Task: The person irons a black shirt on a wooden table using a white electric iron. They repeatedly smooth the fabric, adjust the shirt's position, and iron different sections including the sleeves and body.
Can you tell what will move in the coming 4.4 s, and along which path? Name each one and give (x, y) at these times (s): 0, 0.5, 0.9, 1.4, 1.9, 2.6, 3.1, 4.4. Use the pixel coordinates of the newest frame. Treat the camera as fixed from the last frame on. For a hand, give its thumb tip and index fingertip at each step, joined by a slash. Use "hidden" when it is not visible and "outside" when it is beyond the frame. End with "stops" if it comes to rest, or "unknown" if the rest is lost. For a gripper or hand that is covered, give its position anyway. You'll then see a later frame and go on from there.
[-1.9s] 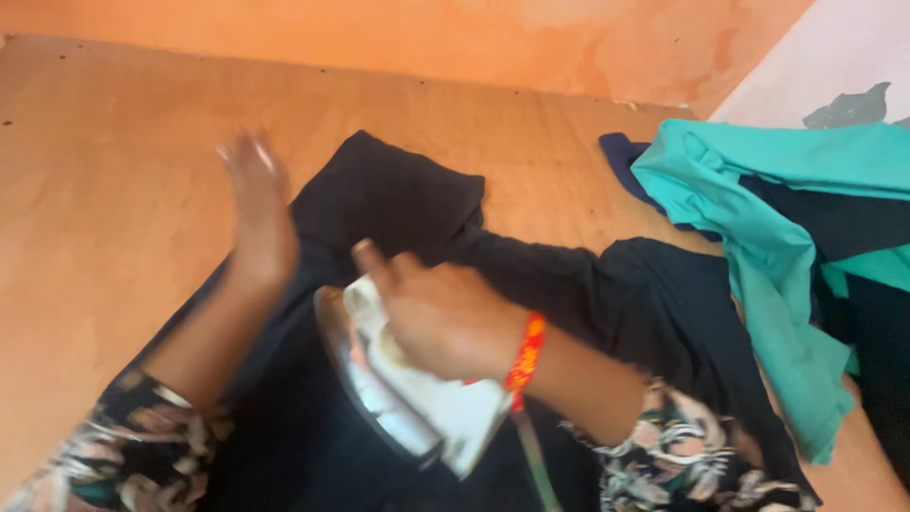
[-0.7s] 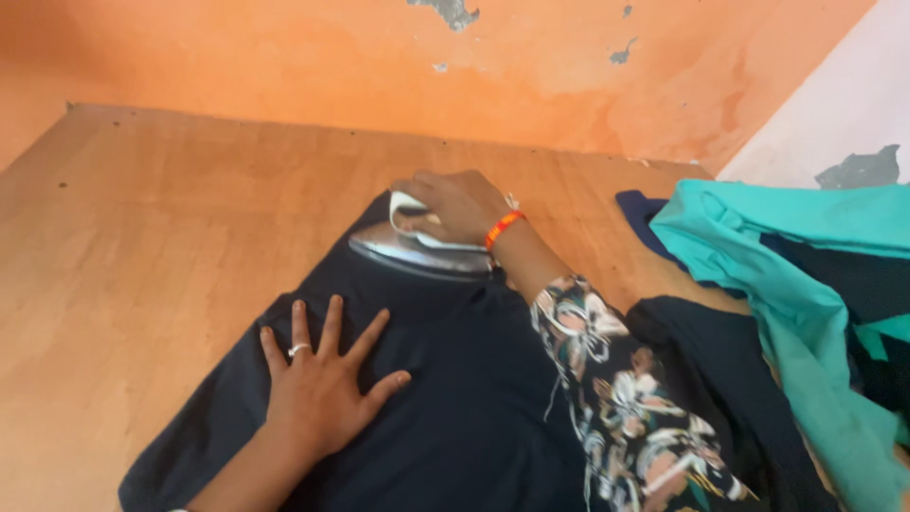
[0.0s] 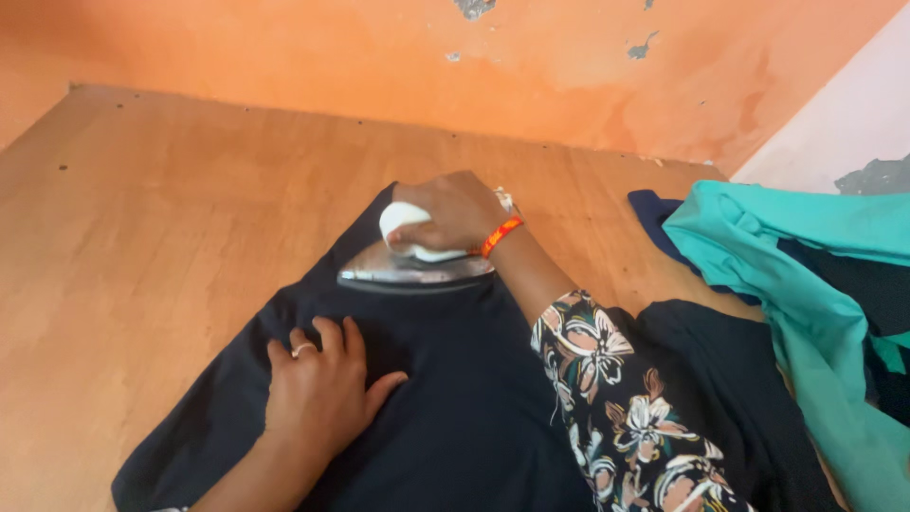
white electric iron: (419, 256) (378, 248) (438, 219) (464, 287) (569, 409) (391, 370) (671, 418) (462, 393)
left hand: (401, 379)/(344, 321) (386, 364)/(355, 299) (382, 365)/(372, 297) (363, 336)/(355, 284) (352, 303)/(332, 257) (279, 285)/(283, 243) (285, 280)/(277, 236) (256, 345)/(247, 297)
right hand: (393, 241)/(405, 216) (334, 219)/(364, 192) (399, 183)/(429, 170) (425, 215)/(463, 208) (537, 347)/(580, 316) (334, 356)/(378, 311) (639, 372)/(669, 351) (408, 374)/(434, 337)

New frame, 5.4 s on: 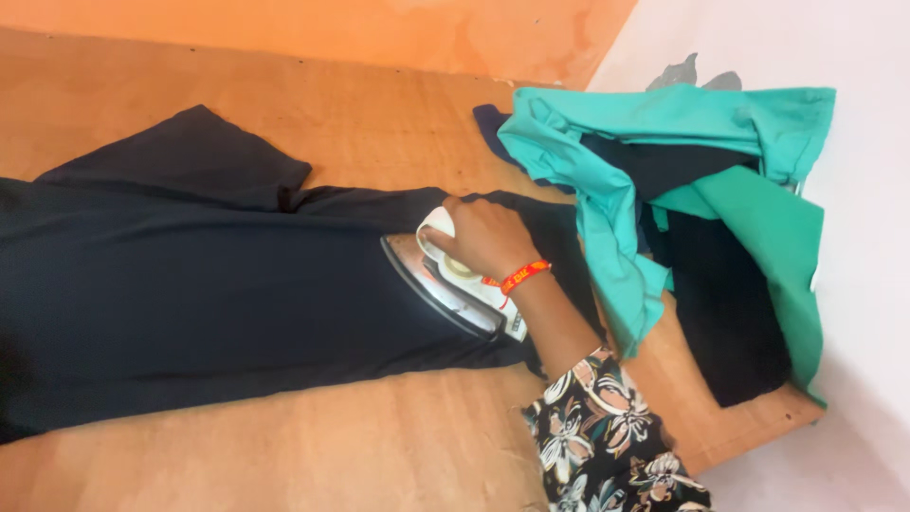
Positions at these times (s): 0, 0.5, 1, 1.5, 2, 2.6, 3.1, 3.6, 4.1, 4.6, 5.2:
white electric iron: (455, 280) (437, 279) (368, 260) (446, 305) (449, 302) (248, 234) (248, 234) (248, 234) (248, 234) (248, 234) (334, 230)
black shirt: (270, 284) (208, 297) (23, 334) outside (282, 271) (257, 261) (306, 222) (293, 185) (288, 212) (212, 276) (253, 251)
right hand: (423, 235)/(454, 221) (407, 235)/(439, 222) (350, 201)/(387, 193) (447, 261)/(468, 255) (436, 276)/(457, 257) (235, 151)/(257, 175) (407, 201)/(392, 170) (344, 182)/(339, 138) (467, 192)/(475, 168) (278, 175)/(286, 165) (321, 206)/(336, 182)

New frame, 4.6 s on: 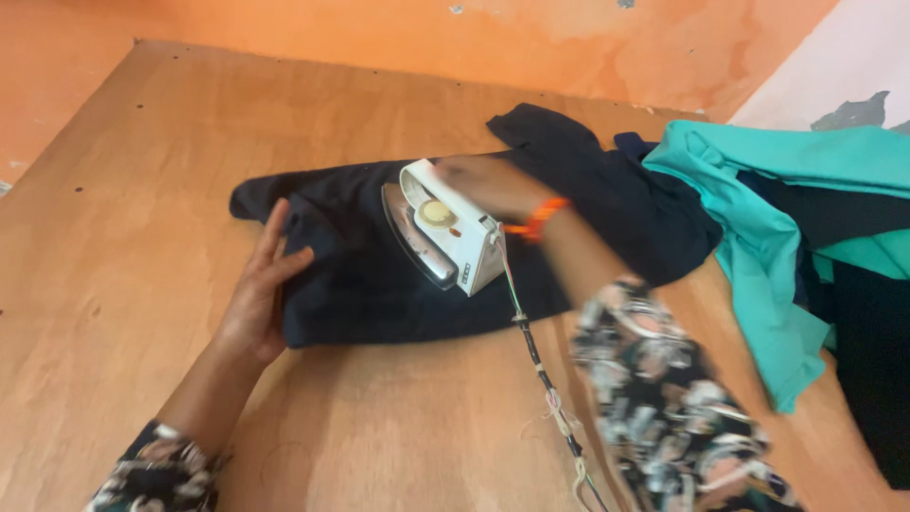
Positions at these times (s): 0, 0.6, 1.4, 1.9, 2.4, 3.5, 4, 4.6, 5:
white electric iron: (444, 230) (502, 231) (390, 202) (489, 201) (537, 201) (400, 257) (402, 233) (351, 250) (316, 214)
black shirt: (476, 242) (447, 244) (442, 233) stops
left hand: (303, 262)/(283, 206) (284, 207)/(245, 180) (304, 197)/(269, 158) (341, 294)/(299, 246) (382, 214)/(370, 190) (242, 285)/(198, 282) (227, 257)/(199, 228) (248, 236)/(235, 201) (225, 231)/(218, 199)
right hand: (449, 177)/(451, 170) (483, 209)/(497, 190) (355, 172)/(380, 156) (466, 158)/(489, 143) (519, 163)/(542, 156) (377, 242)/(388, 219) (377, 177)/(401, 167) (316, 183)/(338, 179) (284, 151)/(305, 161)

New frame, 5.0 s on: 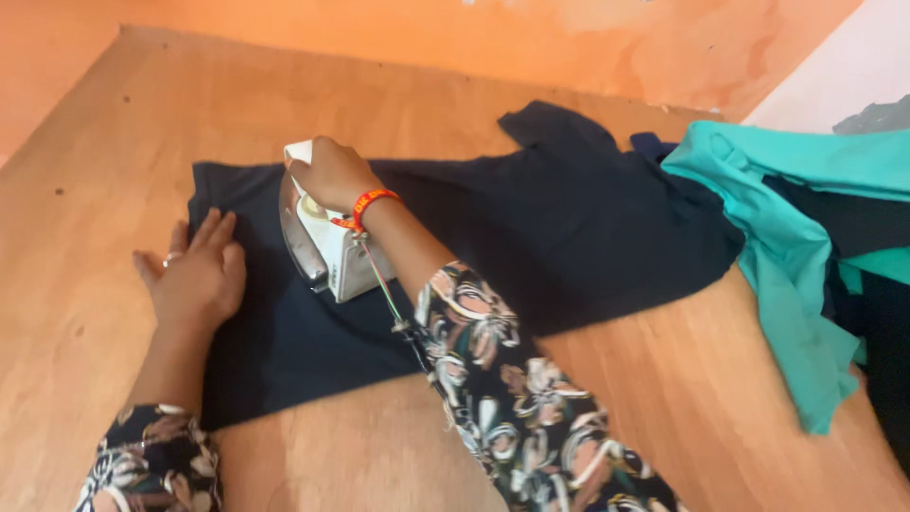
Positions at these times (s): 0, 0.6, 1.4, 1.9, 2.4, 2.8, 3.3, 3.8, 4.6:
white electric iron: (327, 230) (290, 246) (348, 322) (553, 274) (470, 316) (584, 279) (449, 246) (404, 256) (404, 256)
left hand: (234, 250)/(227, 217) (187, 224)/(185, 198) (233, 223)/(236, 193) (293, 261)/(275, 223) (331, 272)/(323, 235) (329, 274)/(321, 236) (289, 266)/(277, 242) (290, 260)/(278, 233) (322, 203)/(318, 203)
right hand: (293, 167)/(314, 176) (244, 173)/(274, 182) (306, 275)/(319, 227) (540, 254)/(514, 231) (445, 297)/(475, 280) (568, 248)/(593, 243) (398, 195)/(442, 192) (523, 203)/(542, 163) (451, 210)/(454, 190)

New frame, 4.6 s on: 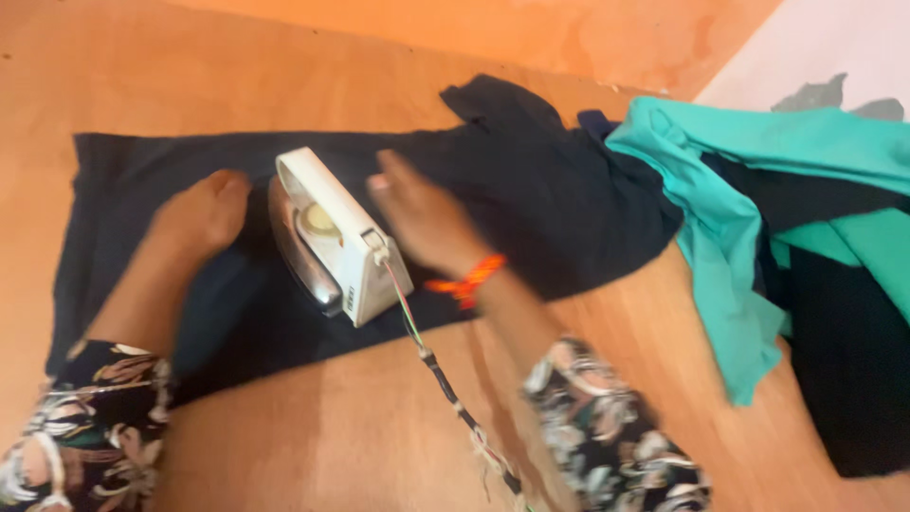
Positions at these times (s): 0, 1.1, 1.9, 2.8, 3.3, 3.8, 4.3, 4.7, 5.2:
white electric iron: (337, 239) (351, 288) (412, 262) (462, 258) (516, 240) (508, 266) (529, 269) (468, 286) (536, 265)
left hand: (237, 176)/(236, 176) (375, 237)/(349, 159) (440, 207)/(415, 141) (500, 211)/(477, 147) (549, 200)/(525, 142) (546, 234)/(557, 172) (558, 240)/(579, 185) (512, 258)/(545, 208) (570, 237)/(583, 191)
right hand: (387, 189)/(393, 167) (437, 162)/(449, 135) (455, 170)/(459, 146) (545, 187)/(534, 171) (557, 187)/(551, 170) (581, 184)/(574, 166) (594, 175)/(578, 166) (571, 200)/(569, 177) (614, 166)/(585, 163)

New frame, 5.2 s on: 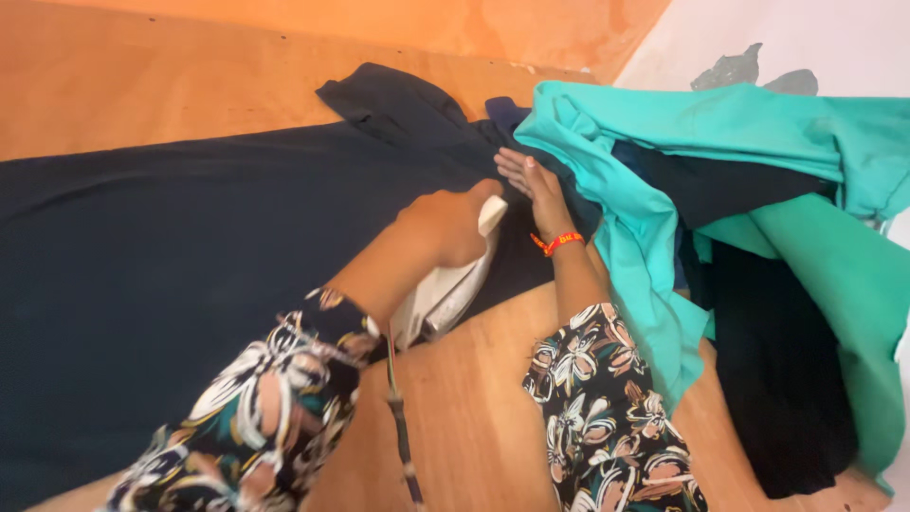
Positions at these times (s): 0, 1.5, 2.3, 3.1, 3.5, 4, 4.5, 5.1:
white electric iron: (448, 277) (292, 289) (168, 292) (130, 276) (285, 229) (323, 267) (389, 206) (428, 277)
left hand: (476, 247)/(491, 190) (89, 245)/(63, 200) (18, 241)/outside (7, 244)/outside (3, 244)/outside (7, 247)/outside (18, 249)/outside (199, 280)/(151, 220)
right hand: (532, 157)/(504, 153) (285, 263)/(264, 181) (152, 262)/(107, 165) (114, 252)/(69, 162) (274, 202)/(245, 126) (330, 247)/(300, 165) (386, 180)/(374, 116) (455, 272)/(408, 189)

